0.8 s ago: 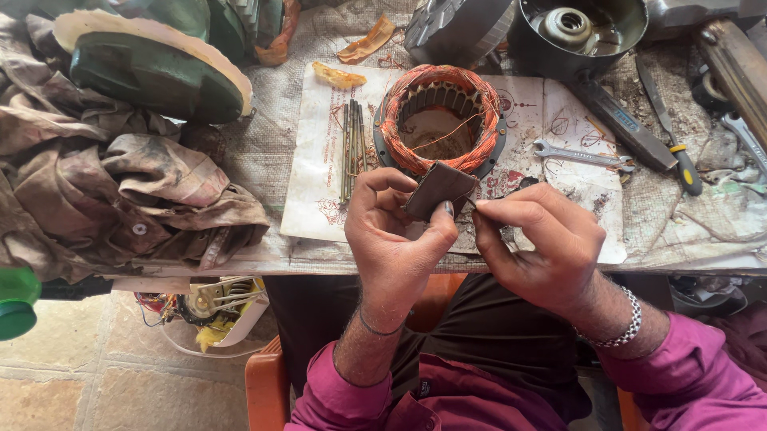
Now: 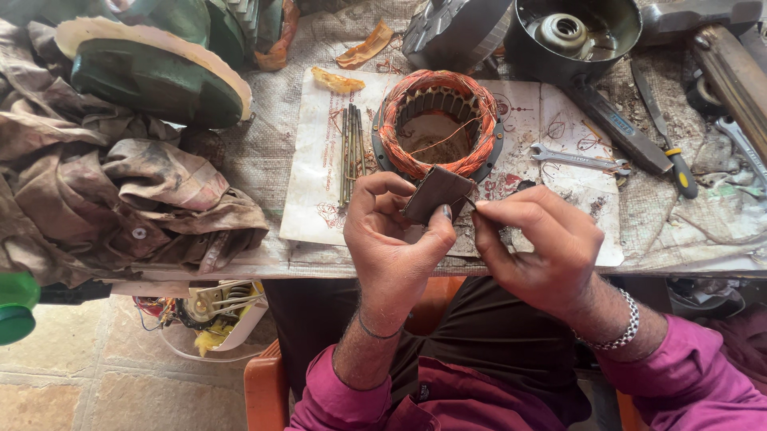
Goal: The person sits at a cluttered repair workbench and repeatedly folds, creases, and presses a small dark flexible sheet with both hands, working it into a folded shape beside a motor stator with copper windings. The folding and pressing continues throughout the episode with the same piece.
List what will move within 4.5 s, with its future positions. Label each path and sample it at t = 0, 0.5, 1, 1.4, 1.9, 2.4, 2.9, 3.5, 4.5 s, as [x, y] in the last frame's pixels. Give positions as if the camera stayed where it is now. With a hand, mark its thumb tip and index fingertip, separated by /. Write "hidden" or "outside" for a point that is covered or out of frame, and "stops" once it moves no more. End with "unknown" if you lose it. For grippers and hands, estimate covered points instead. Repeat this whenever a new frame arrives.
small dark folded sheet: [439, 194] [438, 194] [439, 195] [443, 197] [445, 200] [455, 204] [457, 209] [461, 219] [451, 235]
left hand: [446, 211]/[409, 183] [447, 212]/[410, 183] [448, 212]/[411, 183] [451, 216]/[418, 184] [451, 220]/[427, 180] [455, 229]/[453, 160] [461, 237]/[447, 147] [453, 226]/[460, 181] [441, 231]/[453, 243]
right hand: [480, 215]/[487, 204] [477, 219]/[482, 208] [482, 213]/[492, 202] [487, 208]/[499, 197] [484, 212]/[503, 204] [484, 210]/[495, 202] [480, 213]/[495, 203] [484, 212]/[501, 206] [491, 224]/[497, 215]

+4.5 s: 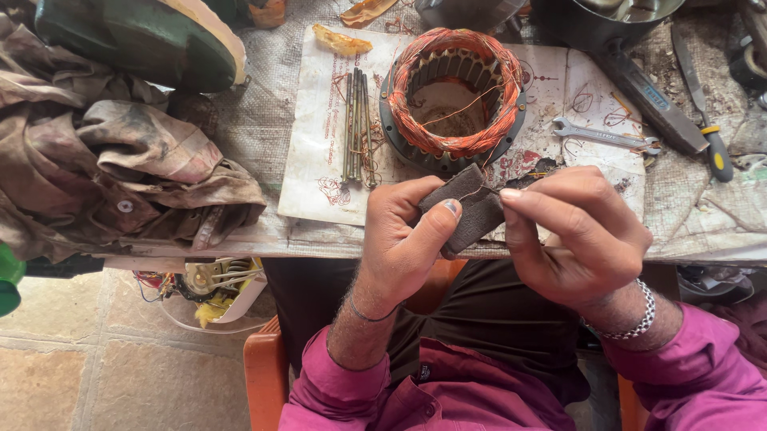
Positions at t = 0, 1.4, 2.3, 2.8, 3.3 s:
left hand: [453, 205]/[464, 218] [465, 220]/[464, 225] stops
right hand: [508, 198]/[517, 188] [498, 210]/[512, 203] [494, 215]/[503, 211] [498, 211]/[497, 201] [502, 210]/[506, 200]

